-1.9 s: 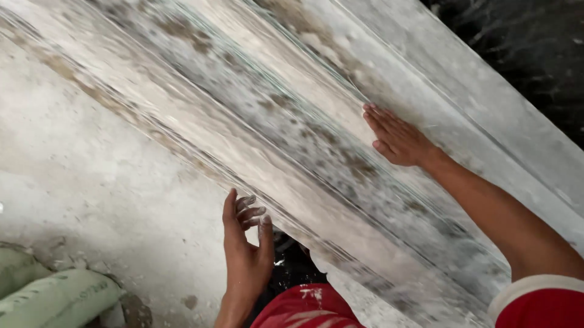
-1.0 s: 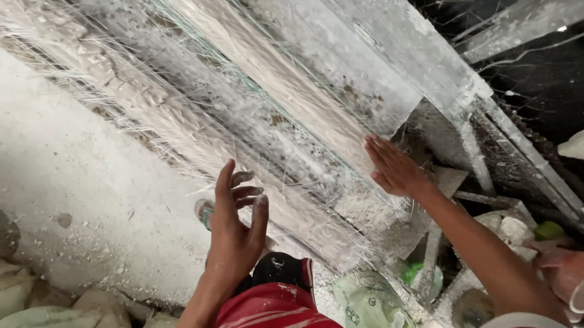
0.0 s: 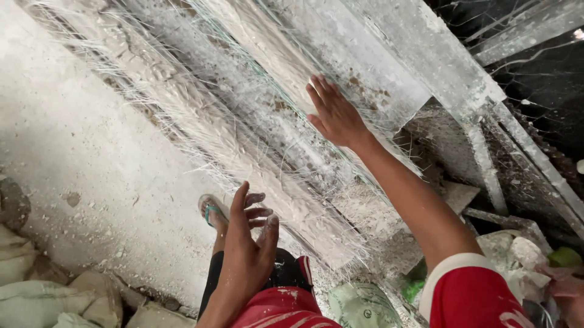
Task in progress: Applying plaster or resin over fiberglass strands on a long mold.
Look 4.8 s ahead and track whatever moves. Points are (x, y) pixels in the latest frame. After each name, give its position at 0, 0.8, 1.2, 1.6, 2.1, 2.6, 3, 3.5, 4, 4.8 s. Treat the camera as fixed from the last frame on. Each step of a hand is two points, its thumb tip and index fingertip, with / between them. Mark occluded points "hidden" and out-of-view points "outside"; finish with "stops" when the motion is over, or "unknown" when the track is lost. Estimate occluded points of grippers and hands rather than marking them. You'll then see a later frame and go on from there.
left hand: (274, 223)/(245, 186) (208, 173)/(185, 138) (50, 69)/(32, 32) outside outside outside outside outside outside outside
right hand: (310, 121)/(312, 89) (283, 101)/(284, 68) outside outside outside outside outside outside outside outside

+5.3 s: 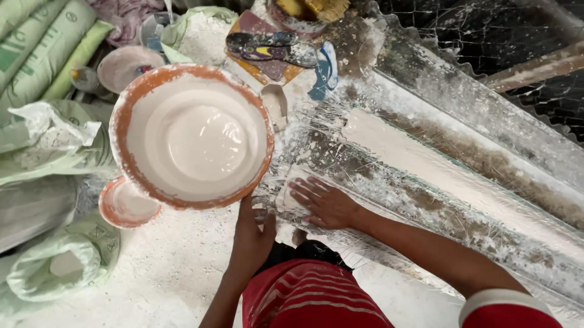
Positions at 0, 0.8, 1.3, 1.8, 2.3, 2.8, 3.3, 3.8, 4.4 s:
left hand: (274, 215)/(253, 186) (332, 278)/(303, 260) outside outside outside outside outside outside outside
right hand: (303, 217)/(294, 187) (342, 225)/(330, 197) (477, 279)/(466, 257) (564, 315)/(556, 297) outside outside outside outside outside

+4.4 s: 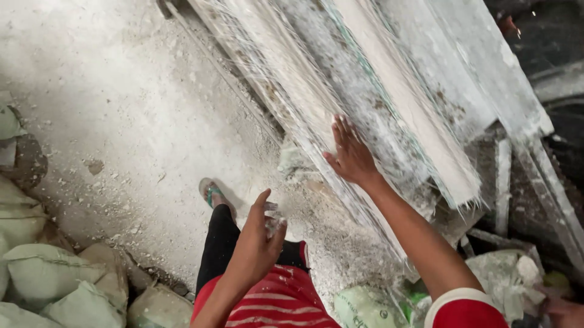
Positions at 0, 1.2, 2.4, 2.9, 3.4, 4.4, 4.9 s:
left hand: (283, 224)/(266, 191) outside outside outside outside outside outside
right hand: (325, 153)/(335, 122) outside outside outside outside outside outside

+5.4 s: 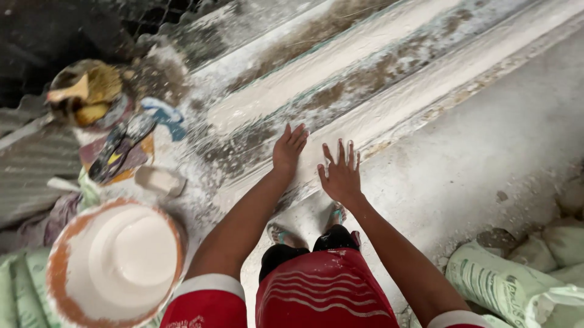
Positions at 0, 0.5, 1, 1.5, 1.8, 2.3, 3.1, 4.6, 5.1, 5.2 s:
left hand: (288, 156)/(306, 139) (338, 120)/(356, 104) (398, 82)/(414, 67) (455, 42)/(475, 29) (491, 20)/(509, 8) outside outside outside outside outside
right hand: (320, 165)/(326, 143) (369, 129)/(375, 110) (435, 95)/(440, 80) (477, 74)/(482, 55) (517, 46)/(519, 30) outside outside outside outside outside

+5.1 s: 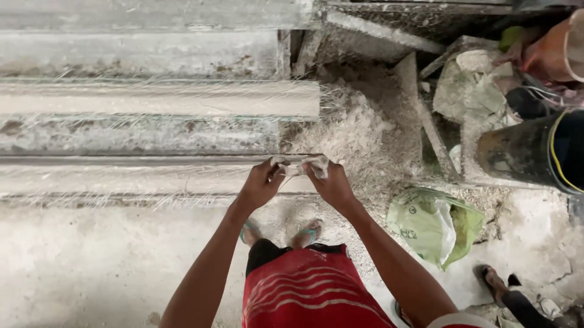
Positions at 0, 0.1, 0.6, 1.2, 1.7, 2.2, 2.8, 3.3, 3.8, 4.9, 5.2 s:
clump of plaster-soaked fiberglass strands: (297, 165) (300, 172) (330, 164) (370, 186) (320, 169) (330, 174) (332, 176) hidden hidden hidden hidden
left hand: (284, 171)/(284, 163) (268, 173)/(264, 167) (320, 204)/(313, 176) (322, 180)/(322, 176) (304, 181)/(299, 177) (315, 201)/(307, 180) (322, 212)/(320, 198) (293, 206)/(284, 200) (272, 214)/(259, 200) (224, 207)/(216, 199) (173, 205)/(166, 196)
right hand: (305, 167)/(311, 168) (299, 174)/(304, 169) (327, 162)/(329, 163) (361, 186)/(361, 189) (317, 185)/(316, 177) (319, 180)/(339, 157) (321, 181)/(337, 159) (321, 191)/(324, 176) (269, 193)/(252, 176) (227, 190)/(213, 172) (169, 187)/(147, 172)

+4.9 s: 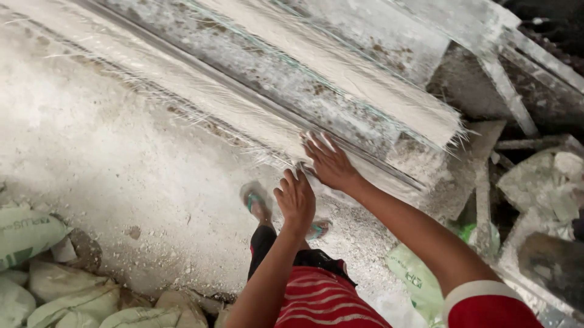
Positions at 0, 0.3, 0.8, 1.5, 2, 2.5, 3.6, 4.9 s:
left hand: (303, 186)/(297, 173) (256, 159)/(252, 146) (179, 113)/(174, 99) (33, 26)/(27, 12) outside outside outside outside
right hand: (310, 170)/(307, 146) (260, 139)/(250, 113) (187, 92)/(176, 65) (41, 4)/outside outside outside outside outside

